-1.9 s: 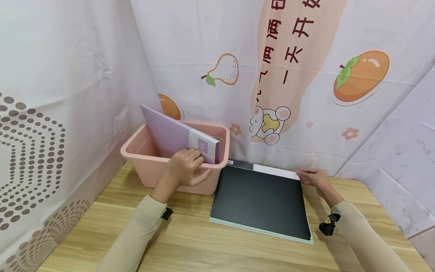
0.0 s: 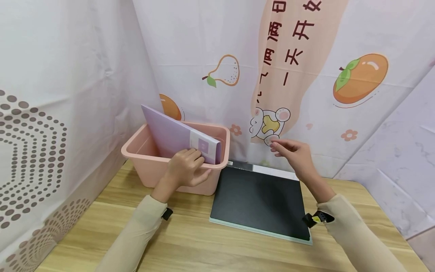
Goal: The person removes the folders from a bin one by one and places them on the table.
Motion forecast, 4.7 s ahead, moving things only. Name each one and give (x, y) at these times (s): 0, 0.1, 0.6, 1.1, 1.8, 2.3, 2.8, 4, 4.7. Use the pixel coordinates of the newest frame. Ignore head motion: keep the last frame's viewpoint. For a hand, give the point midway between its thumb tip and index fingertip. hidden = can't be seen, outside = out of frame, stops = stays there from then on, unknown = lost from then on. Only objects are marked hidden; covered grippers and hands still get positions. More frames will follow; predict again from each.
purple folder with white label: (180, 141) (180, 141) (180, 141) (180, 141) (180, 142) (184, 139) (188, 136) (190, 131) (196, 110)
right hand: (272, 144) (266, 142) (234, 138) (217, 137) (211, 145) (215, 139) (222, 131) (229, 117) (251, 98)

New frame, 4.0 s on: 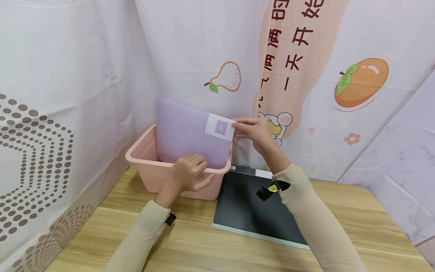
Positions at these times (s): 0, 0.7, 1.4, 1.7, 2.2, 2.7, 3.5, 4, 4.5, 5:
purple folder with white label: (193, 136) (198, 116) (207, 113) (210, 111) (218, 107) (230, 102) (246, 116) (264, 129) (283, 141) (300, 153)
right hand: (231, 122) (252, 103) (263, 106) (268, 111) (280, 122) (295, 117) (316, 116) (338, 123) unknown

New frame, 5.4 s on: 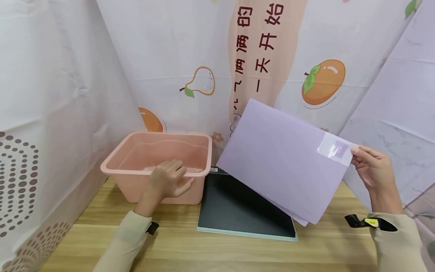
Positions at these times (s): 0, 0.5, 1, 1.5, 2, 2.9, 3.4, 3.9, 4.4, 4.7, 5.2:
purple folder with white label: (285, 161) (274, 179) (271, 181) (268, 183) (263, 187) (254, 195) (255, 194) (257, 194) (255, 194) (253, 193) (250, 195)
right hand: (355, 149) (335, 157) (328, 159) (324, 160) (318, 161) (302, 166) (303, 166) (301, 163) (296, 161) (294, 161) (288, 163)

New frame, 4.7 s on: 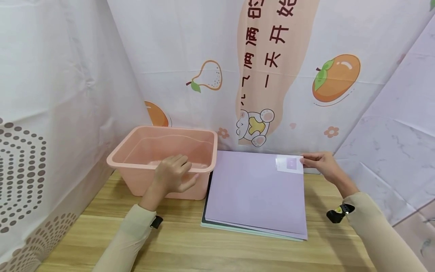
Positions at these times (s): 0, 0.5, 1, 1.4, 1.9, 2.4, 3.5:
purple folder with white label: (258, 190) (254, 193) (254, 194) (254, 195) (253, 197) stops
right hand: (302, 159) (295, 161) (294, 162) (291, 164) (291, 167) stops

